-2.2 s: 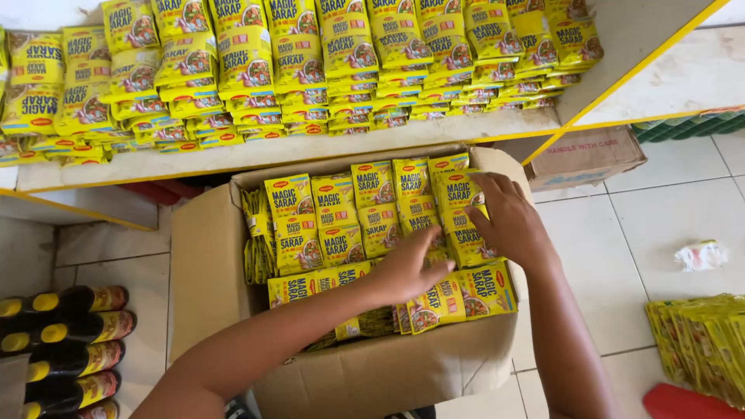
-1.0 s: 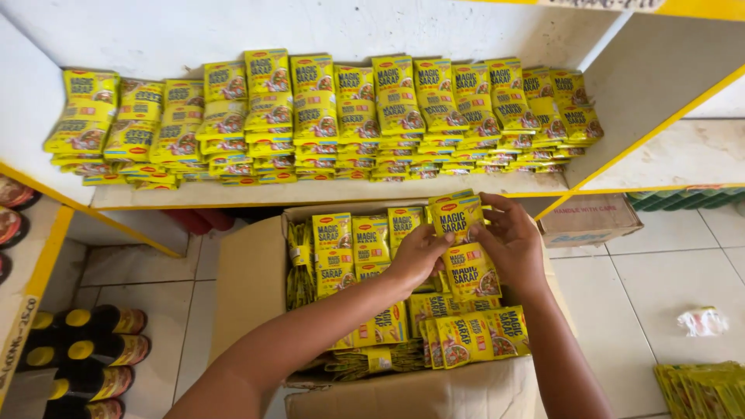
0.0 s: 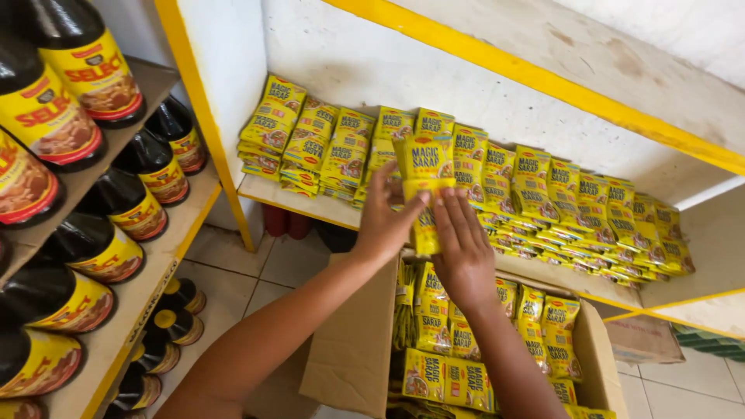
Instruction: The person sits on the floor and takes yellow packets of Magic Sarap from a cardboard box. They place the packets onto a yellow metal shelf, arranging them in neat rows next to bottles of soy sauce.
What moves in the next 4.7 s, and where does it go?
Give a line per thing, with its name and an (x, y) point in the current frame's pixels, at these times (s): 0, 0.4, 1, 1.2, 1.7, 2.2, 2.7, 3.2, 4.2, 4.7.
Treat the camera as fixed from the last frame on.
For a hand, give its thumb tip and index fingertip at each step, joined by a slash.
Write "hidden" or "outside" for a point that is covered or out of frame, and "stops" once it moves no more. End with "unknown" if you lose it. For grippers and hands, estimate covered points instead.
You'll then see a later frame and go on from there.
yellow Magic Sarap packet bundle: (427, 186) (350, 136) (352, 133) (353, 131) (348, 129) stops
yellow Magic Sarap packet bundle: outside outside outside outside outside outside outside outside (486, 340) (452, 313)
left hand: (426, 196)/(407, 170) (341, 137)/(329, 125) (346, 131)/(338, 116) (345, 131)/(340, 119) (347, 137)/(346, 132) (347, 144)/(347, 132) (456, 245)/(455, 234) outside/(509, 402) (490, 361)/(477, 341) (457, 328)/(440, 315)
right hand: (449, 242)/(441, 199) (358, 174)/(350, 148) (352, 167)/(350, 138) (342, 179)/(350, 138) (341, 180)/(355, 139) (345, 178)/(354, 140) (465, 310)/(462, 274) outside/(560, 382) (511, 310)/(506, 266) (492, 301)/(506, 248)

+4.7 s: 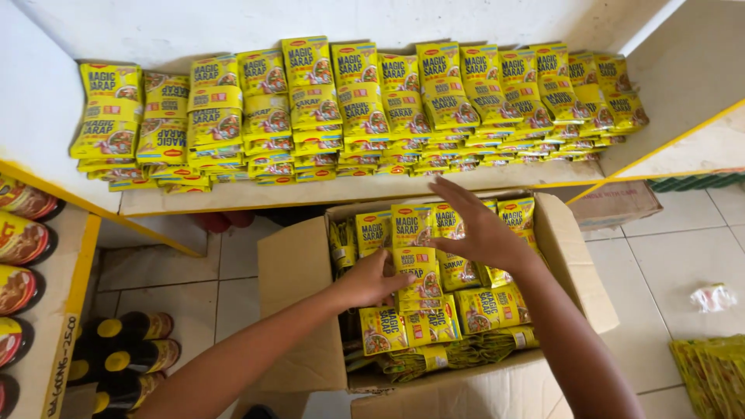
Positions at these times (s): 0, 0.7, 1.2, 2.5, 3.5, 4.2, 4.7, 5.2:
yellow Magic Sarap packet bundle: (416, 256) (415, 245) (365, 241) (84, 110) (112, 103) (128, 112) stops
yellow Magic Sarap packet bundle: (410, 325) (410, 325) (410, 325) (410, 325) (410, 325) (410, 325) (410, 325) (388, 347)
left hand: (413, 278)/(399, 267) (407, 250)/(395, 242) (349, 208)/(362, 209) (116, 130)/(91, 96) (132, 127)/(122, 104) (85, 132)/(62, 107) (362, 293)/(350, 282) (381, 349)/(385, 319)
right hand: (433, 246)/(432, 185) (417, 259)/(421, 227) (376, 260)/(380, 205) (143, 183)/(120, 130) (149, 173)/(130, 125) (204, 196)/(188, 153) (393, 304)/(387, 281) (415, 340)/(412, 315)

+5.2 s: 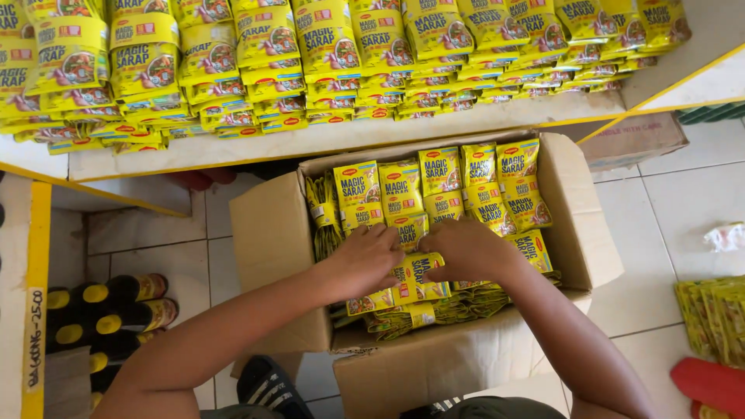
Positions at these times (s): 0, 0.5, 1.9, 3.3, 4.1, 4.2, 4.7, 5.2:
yellow Magic Sarap packet bundle: (399, 285) (403, 285) (360, 181) outside outside outside outside outside
left hand: (393, 288)/(396, 259) (398, 296)/(404, 253) (348, 238)/(323, 146) outside outside outside outside outside
right hand: (428, 279)/(424, 254) (439, 288)/(436, 256) (369, 252)/(397, 153) outside outside outside outside outside

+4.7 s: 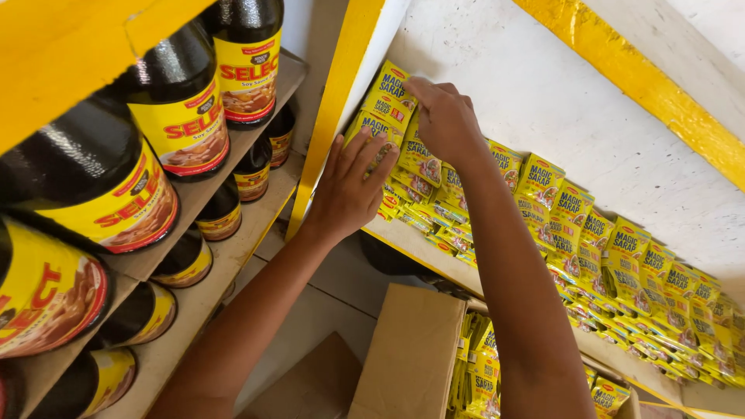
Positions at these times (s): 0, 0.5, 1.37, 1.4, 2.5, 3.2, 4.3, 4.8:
yellow Magic Sarap packet bundle: (383, 113) (382, 109) (381, 109) (380, 110) (383, 105) (378, 109) (383, 105) (410, 121)
left hand: (381, 181)/(395, 150) (380, 158)/(395, 130) (366, 153)/(348, 141) (366, 155)/(347, 141) (370, 165)/(348, 119) (369, 161)/(381, 130) (372, 162)/(375, 127) (449, 219)/(464, 175)
right hand: (426, 105)/(408, 79) (429, 123)/(425, 75) (378, 147)/(392, 105) (376, 150)/(391, 106) (377, 154)/(377, 130) (401, 118)/(394, 74) (374, 103)/(379, 78) (520, 229)/(502, 209)

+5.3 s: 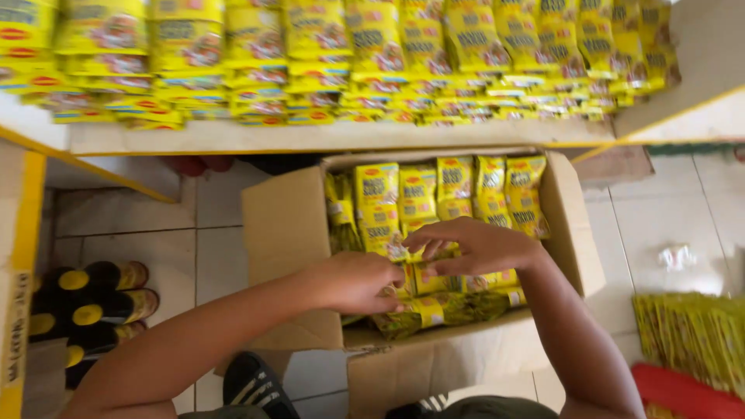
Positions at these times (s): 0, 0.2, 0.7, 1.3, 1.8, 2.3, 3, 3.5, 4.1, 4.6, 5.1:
yellow Magic Sarap packet bundle: (480, 277) (480, 277) (499, 264) (519, 278) (499, 210) (410, 174) (358, 162) (328, 144) outside outside outside
left hand: (397, 310)/(393, 289) (423, 319)/(416, 298) (473, 280)/(458, 257) (498, 284)/(482, 268) (447, 203)/(442, 204) (367, 177)/(361, 158) (306, 201)/(306, 170) (285, 200)/(273, 167) outside outside outside
right hand: (429, 269)/(407, 243) (477, 274)/(455, 241) (486, 262)/(467, 238) (493, 268)/(491, 255) (537, 180)/(506, 154) (474, 179)/(448, 122) (404, 165)/(413, 102) (380, 118)/(378, 81) outside outside outside

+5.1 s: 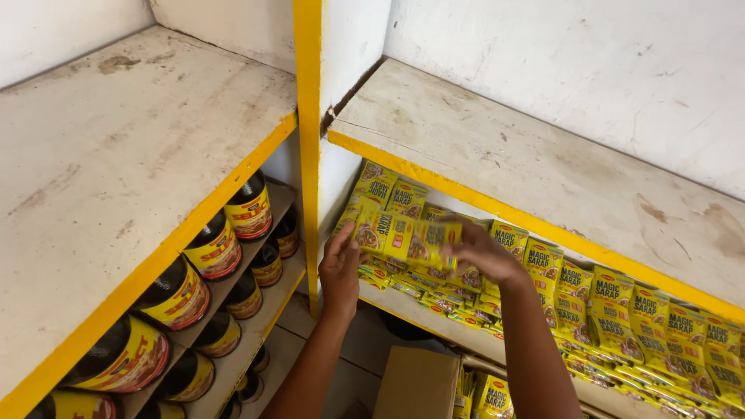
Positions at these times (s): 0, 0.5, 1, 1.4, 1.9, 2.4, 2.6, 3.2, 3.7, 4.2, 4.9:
yellow Magic Sarap packet bundle: (402, 239) (377, 202) (365, 196) (362, 197) (362, 195) (356, 189) stops
yellow Magic Sarap packet bundle: outside outside outside outside outside outside outside outside outside (464, 368) (443, 339)
left hand: (354, 246)/(348, 225) (367, 248)/(355, 226) (364, 255)/(354, 227) (368, 257)/(354, 228) (367, 258)/(350, 228) (442, 329)/(435, 301) (493, 411)/(482, 373) outside outside (467, 336)/(451, 319) (447, 320)/(433, 303)
right hand: (445, 246)/(437, 221) (383, 225)/(393, 222) (371, 223)/(374, 224) (356, 204)/(374, 175) (377, 195)/(386, 172) (522, 353)/(499, 326) (531, 406)/(516, 379) (516, 399)/(503, 375) (509, 391)/(498, 374) (510, 372)/(481, 377) (474, 366)/(457, 342)

